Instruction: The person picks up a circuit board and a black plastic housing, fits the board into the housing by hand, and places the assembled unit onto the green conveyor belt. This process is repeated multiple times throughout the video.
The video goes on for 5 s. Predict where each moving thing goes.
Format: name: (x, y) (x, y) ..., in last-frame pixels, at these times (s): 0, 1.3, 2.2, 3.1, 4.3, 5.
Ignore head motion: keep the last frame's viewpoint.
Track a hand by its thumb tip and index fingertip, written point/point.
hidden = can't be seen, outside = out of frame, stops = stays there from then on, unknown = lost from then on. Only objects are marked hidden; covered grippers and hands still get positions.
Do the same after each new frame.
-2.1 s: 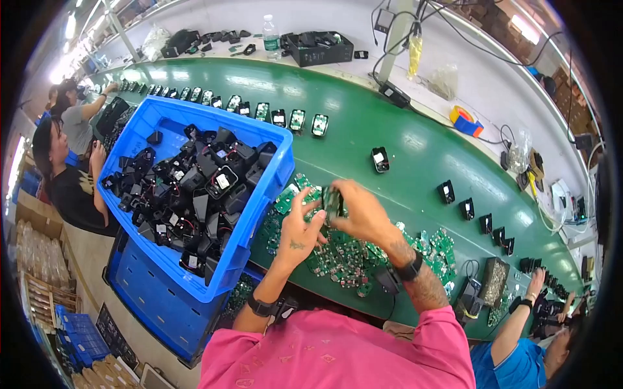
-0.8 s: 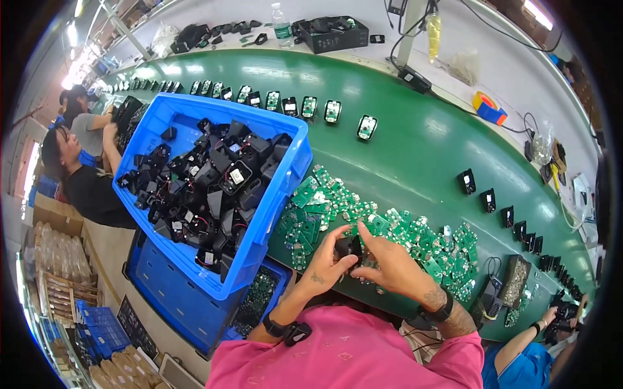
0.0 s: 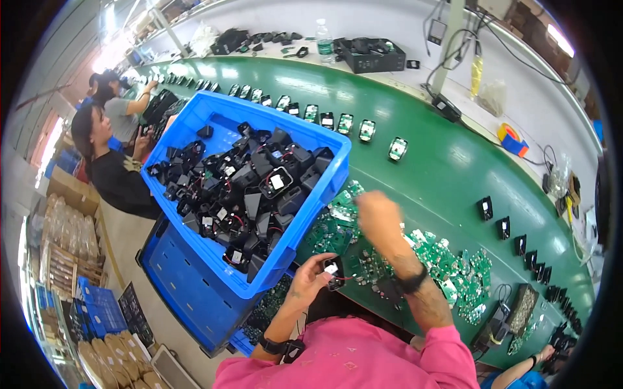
black plastic housing: (332, 272) (402, 248) (397, 253) (398, 264) (380, 254) (399, 252)
green circuit board: hidden (410, 259) (395, 265) (392, 275) (382, 265) (394, 268)
left hand: (332, 274)/(332, 256) (400, 266)/(400, 228) (388, 270)/(390, 226) (383, 281)/(395, 237) (382, 279)/(379, 240) (387, 263)/(399, 236)
right hand: (366, 208)/(365, 205) (420, 251)/(415, 264) (403, 274)/(404, 274) (400, 284)/(402, 282) (390, 268)/(392, 273) (398, 269)/(400, 277)

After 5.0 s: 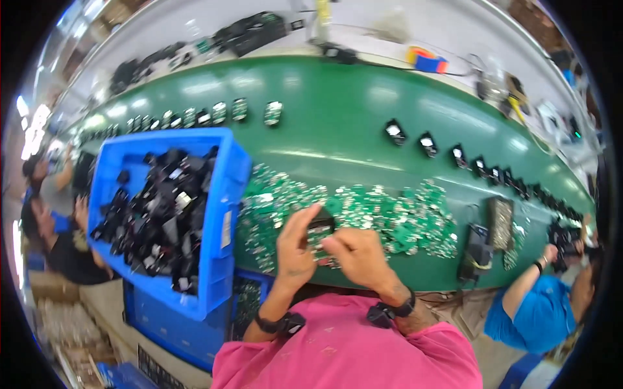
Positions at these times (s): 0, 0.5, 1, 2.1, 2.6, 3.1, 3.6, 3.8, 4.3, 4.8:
black plastic housing: (321, 223) (318, 225) (322, 226) (314, 154) (297, 117) stops
green circuit board: (321, 241) (320, 233) (322, 228) (314, 153) (297, 116) stops
black plastic housing: (395, 131) (395, 131) (395, 131) (395, 131) (395, 131) (348, 142) (327, 225) (326, 228) (322, 221) (322, 224)
left hand: (316, 237)/(314, 206) (312, 244)/(309, 210) (315, 236)/(314, 210) (308, 153)/(311, 139) (375, 144)/(361, 106) (354, 149)/(342, 126) (347, 237)/(329, 202) (342, 245)/(331, 210) (346, 230)/(326, 197) (346, 239)/(330, 200)
right hand: (325, 241)/(334, 247) (327, 231)/(336, 239) (328, 228)/(335, 226) (345, 222)/(356, 198) (394, 224)/(398, 215) (351, 224)/(357, 208) (365, 227)/(351, 210) (368, 226)/(349, 212) (368, 227)/(356, 204) (357, 229)/(354, 204)

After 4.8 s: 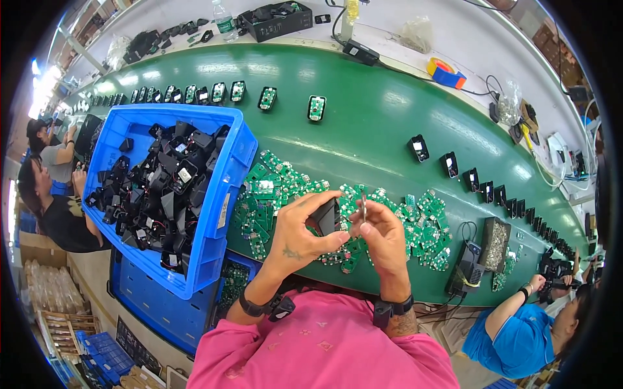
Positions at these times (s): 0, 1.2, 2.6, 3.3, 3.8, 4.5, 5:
black plastic housing: (325, 217) (335, 223) (335, 218) (333, 221) (330, 224) (333, 207) (341, 222)
green circuit board: (363, 207) (341, 224) (336, 230) (344, 230) (333, 235) (337, 229) (343, 225)
left hand: (346, 236)/(336, 195) (344, 249)/(341, 201) (330, 238)/(333, 203) (330, 250)/(341, 216) (327, 243)/(331, 210) (328, 226)/(335, 204) (325, 230)/(338, 198)
right hand: (358, 228)/(359, 203) (347, 243)/(348, 216) (343, 241)/(345, 239) (343, 244)/(346, 245) (346, 232)/(350, 236) (341, 235)/(347, 245) (348, 226)/(351, 234)

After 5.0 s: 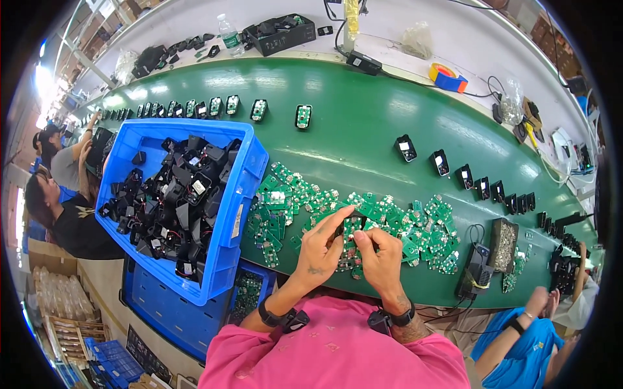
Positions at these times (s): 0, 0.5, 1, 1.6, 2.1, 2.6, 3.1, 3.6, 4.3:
black plastic housing: (350, 230) (347, 224) (347, 226) (319, 214) (347, 132) (347, 127) (347, 127) (354, 127) (313, 211)
green circuit board: (352, 232) (347, 226) (347, 227) (319, 214) (347, 131) (347, 126) (347, 126) (354, 126) (313, 208)
black plastic housing: (406, 148) (406, 148) (406, 148) (406, 148) (406, 148) (379, 143) (270, 223) (261, 244) (243, 220)
left hand: (335, 238)/(347, 207) (339, 236)/(344, 207) (341, 230)/(345, 212) (316, 216)/(314, 205) (301, 223)/(305, 215) (300, 237)/(302, 227) (308, 213)/(308, 201) (292, 229)/(296, 221) (309, 220)/(303, 207)
right hand: (358, 233)/(360, 241) (351, 229)/(357, 237) (353, 227)/(352, 208) (331, 231)/(334, 192) (353, 150)/(353, 122) (390, 160)/(394, 124) (319, 227)/(309, 192) (353, 120)/(359, 115) (324, 211)/(315, 194)

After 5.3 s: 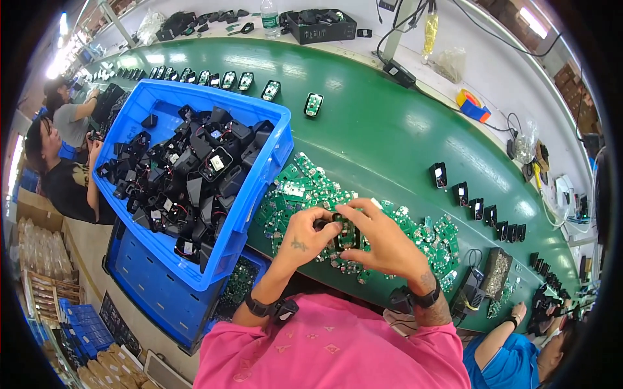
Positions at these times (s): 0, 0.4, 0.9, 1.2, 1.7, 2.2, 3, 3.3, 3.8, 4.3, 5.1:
black plastic housing: (347, 233) (375, 128) (354, 142) (341, 228) (357, 244) (358, 239) (362, 243) (362, 234) (367, 214) (357, 225) (352, 244)
green circuit board: (346, 233) (375, 127) (356, 142) (338, 226) (357, 247) (358, 241) hidden hidden hidden (358, 224) hidden
black plastic housing: (322, 226) (303, 240) (296, 250) (315, 227) (331, 246) (333, 244) (334, 247) (334, 248) (326, 241) stops
left hand: (337, 223)/(335, 224) (299, 238)/(310, 217) (302, 232)/(316, 224) (337, 231)/(333, 214) (350, 252)/(341, 237) (346, 243)/(345, 217) (346, 250)/(358, 211) (348, 250)/(351, 204) (346, 245)/(342, 203) (351, 248)/(344, 213) (341, 247)/(354, 212)
right hand: (345, 259)/(341, 205) (367, 138)/(382, 117) (353, 161)/(364, 122) (348, 251)/(335, 206) (359, 252)/(344, 217) (362, 241)/(349, 205) (372, 248)/(365, 216) (366, 245)/(367, 211) (380, 208)/(361, 214) (361, 225)/(361, 207) (358, 254)/(355, 229)

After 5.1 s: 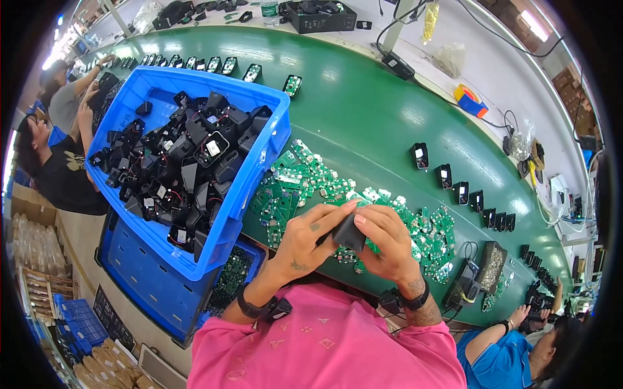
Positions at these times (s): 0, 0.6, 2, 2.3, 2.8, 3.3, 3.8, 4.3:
black plastic housing: (350, 232) (358, 218) (265, 235) (135, 130) (163, 114) stops
green circuit board: hidden hidden (264, 234) (136, 129) (163, 113) stops
black plastic housing: (329, 233) (329, 234) hidden hidden (150, 94) (297, 254) (342, 227) (322, 218)
green circuit board: hidden hidden hidden hidden hidden (347, 198) (370, 235) (360, 209)
left hand: (339, 235)/(354, 200) (343, 233)/(349, 203) (253, 249)/(263, 253) (141, 137)/(139, 147) (153, 68)/(162, 80) (286, 239)/(306, 234) (349, 230)/(355, 211) (334, 223)/(329, 219)
right hand: (357, 243)/(355, 217) (359, 233)/(365, 202) (315, 254)/(301, 223) (336, 246)/(335, 224) (365, 232)/(369, 219) (350, 201)/(357, 200) (369, 228)/(372, 227) (362, 218)/(366, 208)

